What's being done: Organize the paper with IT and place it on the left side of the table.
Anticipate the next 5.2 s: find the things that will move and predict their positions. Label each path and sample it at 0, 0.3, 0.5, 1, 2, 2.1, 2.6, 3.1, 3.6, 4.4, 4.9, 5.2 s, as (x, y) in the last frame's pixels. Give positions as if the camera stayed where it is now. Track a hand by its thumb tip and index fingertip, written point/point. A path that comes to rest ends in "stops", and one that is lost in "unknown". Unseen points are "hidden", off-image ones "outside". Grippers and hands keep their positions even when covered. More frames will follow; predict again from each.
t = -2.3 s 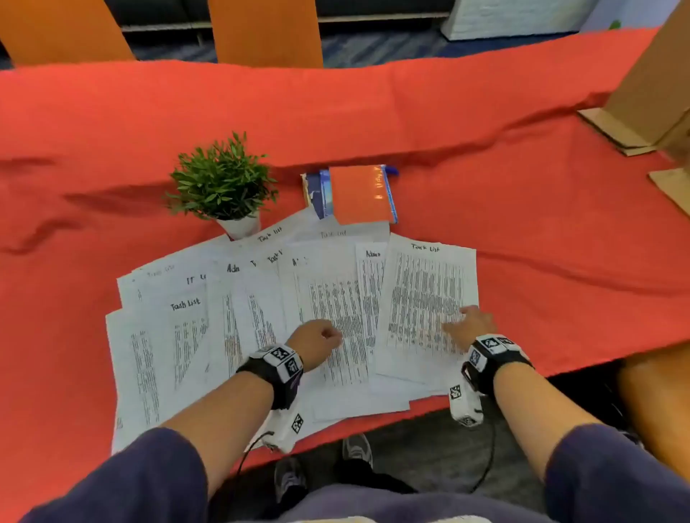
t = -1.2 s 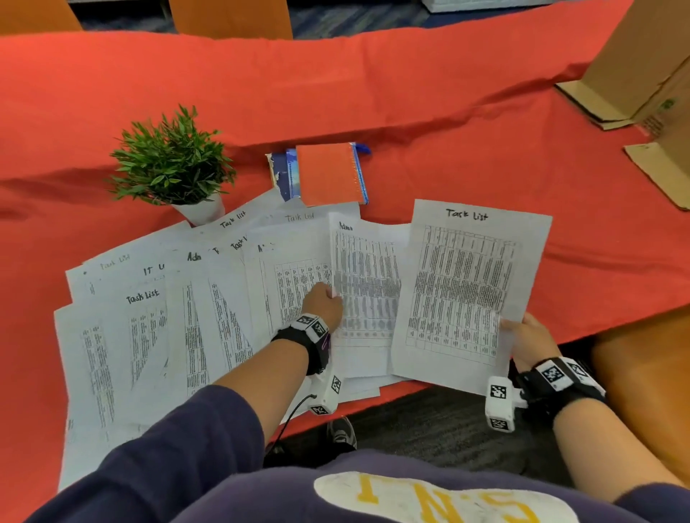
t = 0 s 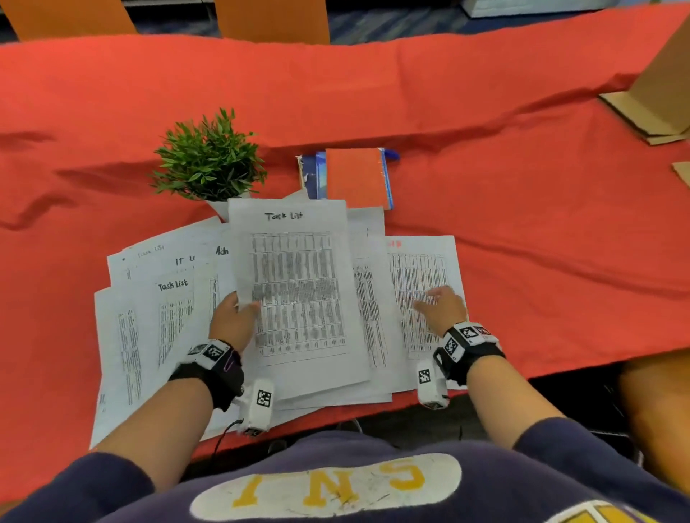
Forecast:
paper stack topped with IT sheet: (296, 293) (281, 303) (287, 303) (290, 293) (276, 287) (267, 294) (197, 312) (204, 310) (196, 309) (200, 310) (215, 293) (256, 275)
printed sheet with red heading: (426, 302) (424, 303) (425, 303) (482, 253) (276, 284) hidden hidden hidden hidden hidden hidden hidden
printed table sheets without heading: (370, 313) (370, 313) (370, 313) (370, 313) hidden hidden (341, 311) (361, 308) (318, 332) (353, 287) (323, 211) (265, 265)
left hand: (255, 300)/(253, 293) (240, 310)/(236, 302) (250, 305)/(238, 300) (246, 296)/(235, 290) (237, 289)/(231, 284) (226, 301)/(222, 290) (146, 326)/(145, 320) (151, 325)/(144, 320) (147, 325)/(138, 318) (149, 321)/(140, 317) (163, 301)/(149, 291) (190, 292)/(179, 280)
right hand: (412, 301)/(426, 296) (426, 322)/(458, 315) (433, 319)/(470, 320) (527, 274)/(522, 264) (326, 278)/(338, 274) (312, 288)/(327, 276) (359, 323)/(399, 307) (403, 306)/(409, 306) (358, 315)/(367, 309) (399, 290)/(396, 288) (359, 240)/(355, 241) (310, 270)/(318, 276)

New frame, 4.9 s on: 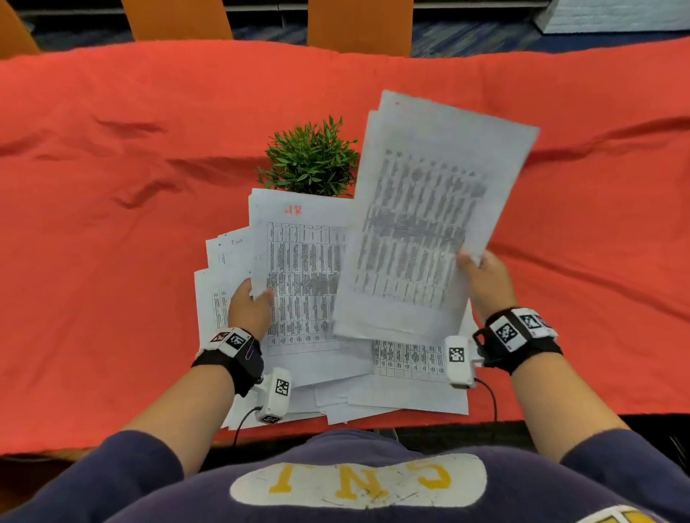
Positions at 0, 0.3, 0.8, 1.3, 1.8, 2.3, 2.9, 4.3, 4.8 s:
paper stack topped with IT sheet: (307, 286) (350, 274) (336, 290) (284, 298) (287, 302) (288, 302) (287, 300) (356, 247) (350, 263)
printed table sheets without heading: (426, 221) (364, 266) hidden hidden hidden hidden hidden hidden hidden
printed sheet headed IT: (410, 364) (410, 364) (410, 364) (409, 325) (399, 331) (400, 329) (405, 323) hidden hidden
left hand: (267, 288)/(252, 277) (294, 282)/(281, 270) (297, 293)/(289, 281) (248, 306)/(241, 294) (248, 307)/(241, 295) (249, 307)/(244, 296) (250, 305)/(238, 292) (313, 263)/(300, 251) (306, 254)/(297, 240)
right hand: (458, 252)/(452, 252) (404, 275)/(410, 282) (380, 299)/(397, 275) (429, 334)/(461, 315) (433, 326)/(446, 312) (425, 325)/(447, 308) (445, 307)/(458, 281) (392, 269)/(395, 247) (377, 269)/(385, 248)

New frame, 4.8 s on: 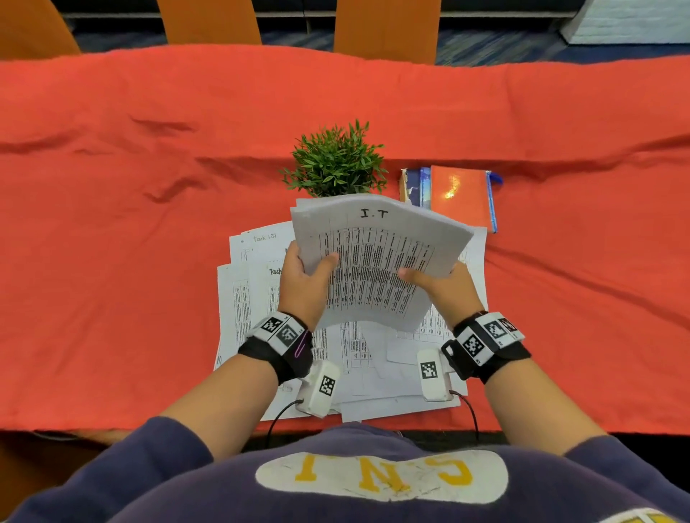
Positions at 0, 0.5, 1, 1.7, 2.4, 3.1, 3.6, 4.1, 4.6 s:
paper stack topped with IT sheet: (374, 264) (349, 205) (396, 248) (376, 290) (382, 287) (405, 246) (379, 269) (377, 274) (383, 276)
left hand: (332, 254)/(323, 240) (303, 211)/(298, 200) (302, 252)/(297, 238) (313, 293)/(302, 275) (319, 284)/(313, 272) (325, 229)/(316, 224) (333, 252)/(329, 241) (320, 274)/(324, 254) (317, 289)/(320, 277)
right hand: (400, 271)/(408, 251) (425, 281)/(427, 269) (457, 276)/(457, 260) (432, 299)/(437, 281) (440, 302)/(454, 276) (439, 230)/(442, 217) (409, 278)/(413, 264) (399, 288)/(407, 274) (403, 301)/(406, 280)

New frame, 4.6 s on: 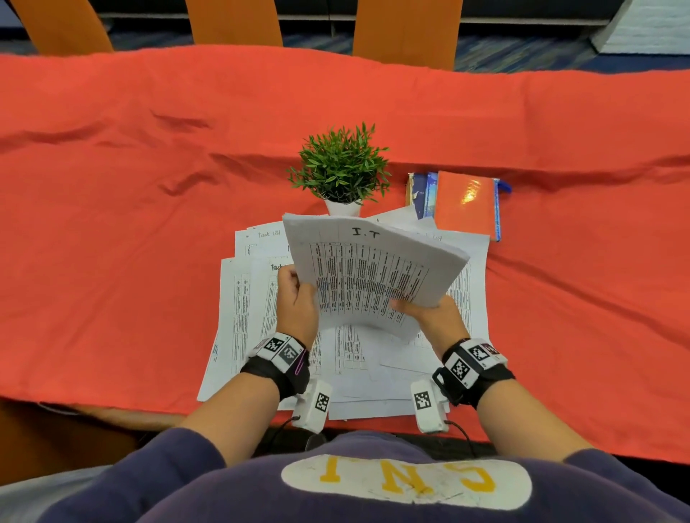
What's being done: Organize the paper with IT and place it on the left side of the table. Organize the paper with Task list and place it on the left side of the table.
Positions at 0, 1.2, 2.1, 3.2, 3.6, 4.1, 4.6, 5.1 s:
paper stack topped with IT sheet: (369, 275) (273, 258) (169, 318) (148, 317) stops
stack of Task list papers: (458, 291) (458, 291) (458, 291) (438, 307) (461, 309) (435, 303) (407, 300) (323, 287)
printed sheet headed Task list: hidden hidden hidden hidden hidden (355, 277) (384, 288) (410, 299)
left hand: (308, 286)/(312, 273) (213, 291)/(213, 281) (102, 329)/(90, 321) (392, 313)/(375, 310) (362, 301)/(360, 300) (379, 310)/(383, 298) (372, 284)/(379, 291) (290, 300)/(284, 296)
right hand: (393, 303)/(399, 282) (310, 283)/(312, 291) (190, 327)/(194, 321) (470, 357)/(488, 343) (515, 342)/(513, 327) (481, 343)/(478, 323) (464, 336)/(466, 324) (431, 317)/(449, 306)

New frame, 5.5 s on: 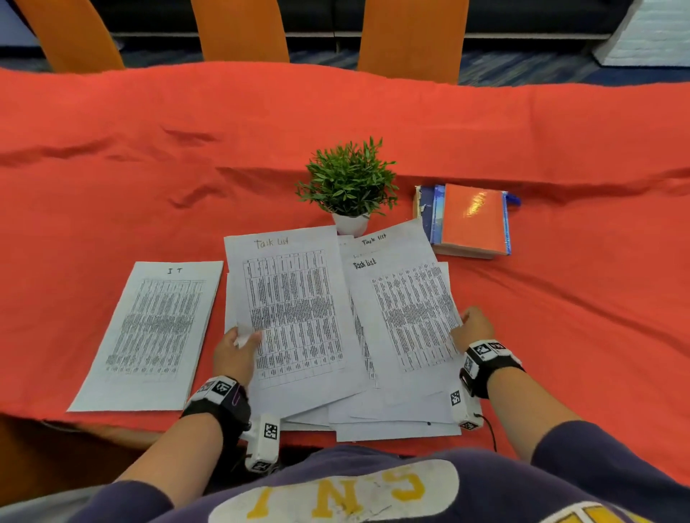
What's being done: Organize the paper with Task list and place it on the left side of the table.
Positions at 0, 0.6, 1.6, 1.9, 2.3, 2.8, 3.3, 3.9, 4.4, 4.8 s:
stack of Task list papers: (293, 318) (301, 308) (323, 324) (288, 322) (283, 323) (282, 310) (282, 313) (284, 314) (300, 295) (356, 296)
printed sheet headed Task list: (410, 318) (427, 291) (330, 322) hidden hidden hidden hidden hidden hidden hidden
printed sheet headed Task list: hidden hidden (417, 304) (392, 335) (395, 335) (374, 332) (374, 349) (397, 317) (417, 267) (361, 296)
left hand: (260, 329)/(237, 323) (269, 320)/(263, 316) (287, 340)/(286, 329) (245, 341)/(241, 328) (241, 341)/(238, 329) (245, 332)/(241, 318) (244, 333)/(242, 320) (243, 331)/(241, 317) (269, 308)/(268, 292) (302, 300)/(304, 291)
right hand: (464, 333)/(460, 325) (483, 303)/(478, 293) (364, 344)/(380, 323) (422, 340)/(450, 328) (453, 350)/(458, 336) (411, 332)/(417, 340) (420, 345)/(424, 339) (451, 316)/(445, 315) (457, 284)/(456, 276) (407, 298)/(409, 290)

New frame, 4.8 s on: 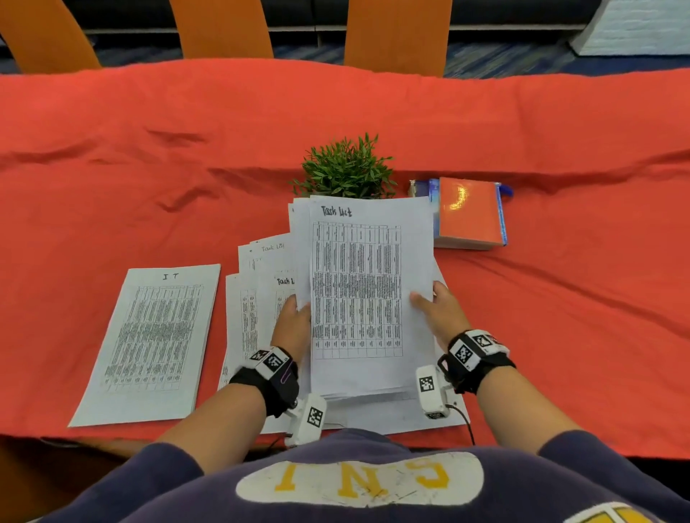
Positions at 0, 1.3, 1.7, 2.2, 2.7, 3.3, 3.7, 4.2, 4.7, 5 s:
stack of Task list papers: (364, 293) (499, 307) (513, 308) (517, 280) (425, 300) (414, 259) (413, 284) (408, 293) (409, 288) (382, 251)
off-white sheet headed Task list: hidden (405, 281) (398, 285) (408, 266) (421, 297) hidden hidden hidden hidden hidden
left hand: (308, 300)/(308, 290) (385, 308)/(363, 303) (359, 294)/(364, 296) (347, 279)/(355, 279) (377, 306)/(367, 302) (367, 293)/(360, 266) (373, 278)/(360, 262) (359, 281)/(352, 263) (359, 285)/(355, 268) (338, 262)/(327, 241)
right hand: (411, 292)/(413, 284) (540, 328)/(541, 315) (559, 324)/(556, 310) (561, 291)/(556, 275) (483, 310)/(470, 301) (461, 291)/(458, 274) (441, 290)/(446, 271) (440, 297)/(442, 280) (429, 310)/(432, 297) (439, 320)/(443, 317)

